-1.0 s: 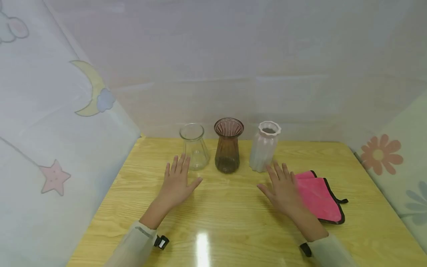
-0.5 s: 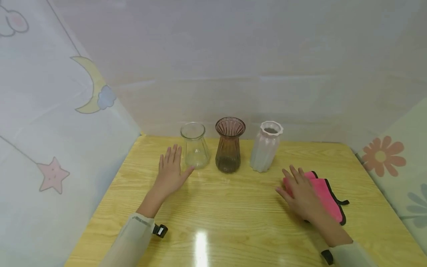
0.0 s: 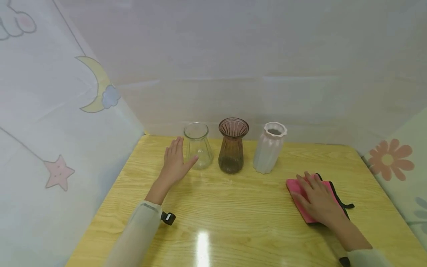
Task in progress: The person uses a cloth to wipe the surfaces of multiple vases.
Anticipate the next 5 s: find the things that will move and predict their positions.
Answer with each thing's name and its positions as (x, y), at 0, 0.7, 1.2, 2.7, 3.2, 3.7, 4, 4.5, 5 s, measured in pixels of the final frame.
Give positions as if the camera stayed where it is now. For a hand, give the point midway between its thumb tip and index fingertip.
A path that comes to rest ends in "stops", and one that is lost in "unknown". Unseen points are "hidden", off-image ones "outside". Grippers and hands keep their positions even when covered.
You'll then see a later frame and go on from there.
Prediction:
clear glass vase: (198, 146) (198, 146) (199, 146) (202, 173) (211, 181) stops
pink cloth with black trim: (316, 199) (315, 199) (314, 198) (298, 187) (272, 190) (247, 193) (236, 194) (227, 195) (229, 202)
left hand: (193, 146) (199, 139) (202, 137) (204, 161) (213, 167) stops
right hand: (300, 185) (306, 189) (302, 189) (296, 184) (268, 192) (244, 194) (232, 193) (223, 194) (223, 199)

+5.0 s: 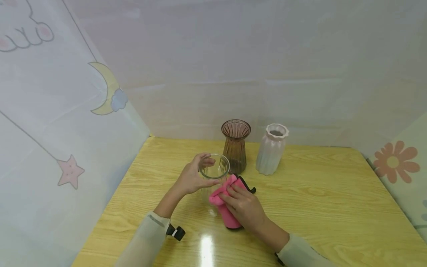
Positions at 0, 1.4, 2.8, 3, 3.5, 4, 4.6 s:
pink cloth with black trim: (230, 201) (232, 189) (236, 208) (236, 199) (234, 186) (230, 188) (230, 197)
left hand: (219, 168) (220, 165) (219, 162) (217, 159) (219, 162) stops
right hand: (225, 199) (229, 189) (230, 203) (233, 196) (230, 185) (226, 187) (227, 194)

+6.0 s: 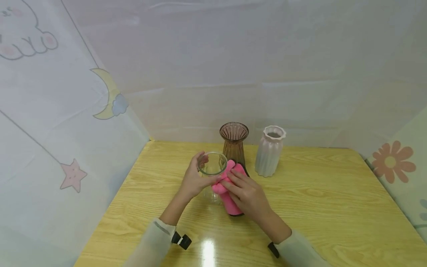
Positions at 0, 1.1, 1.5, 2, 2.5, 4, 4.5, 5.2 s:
pink cloth with black trim: (232, 188) (228, 198) (231, 204) (232, 199) (229, 186) (231, 203) (232, 192) (227, 185)
right hand: (228, 186) (225, 194) (225, 199) (229, 194) (226, 184) (225, 199) (229, 190) (224, 183)

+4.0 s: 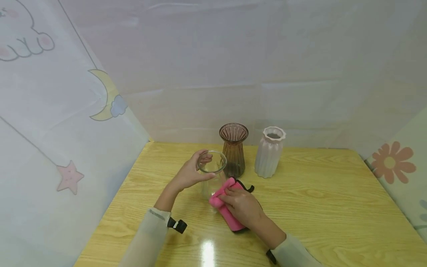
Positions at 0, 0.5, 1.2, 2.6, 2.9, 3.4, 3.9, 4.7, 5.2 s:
pink cloth with black trim: (231, 204) (232, 194) (226, 186) (228, 204) (229, 194) (228, 183) (225, 187) (227, 202) (226, 198)
right hand: (225, 200) (229, 192) (224, 184) (222, 200) (227, 191) (226, 182) (222, 186) (221, 198) (223, 195)

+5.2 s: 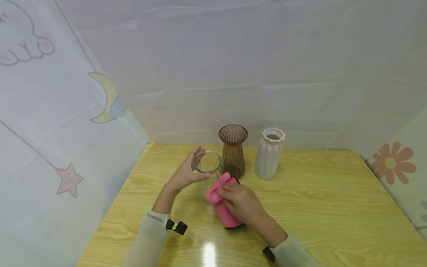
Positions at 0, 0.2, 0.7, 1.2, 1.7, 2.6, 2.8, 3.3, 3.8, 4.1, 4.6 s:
pink cloth with black trim: (225, 200) (227, 189) (224, 185) (222, 192) (225, 200) (225, 188) (224, 185) (222, 188) (223, 198) (225, 203) (226, 208)
right hand: (222, 196) (225, 188) (220, 184) (220, 189) (220, 197) (224, 187) (221, 184) (218, 186) (218, 195) (218, 200) (218, 203)

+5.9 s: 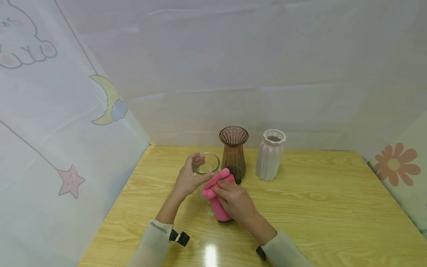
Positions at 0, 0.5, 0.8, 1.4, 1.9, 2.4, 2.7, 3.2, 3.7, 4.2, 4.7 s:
pink cloth with black trim: (221, 194) (223, 202) (225, 207) (224, 202) (219, 191) (219, 190) (222, 195) (226, 203) (223, 191) (219, 190) (222, 200)
right hand: (217, 192) (217, 201) (217, 205) (220, 199) (217, 189) (217, 188) (217, 192) (218, 199) (220, 188) (215, 186) (216, 195)

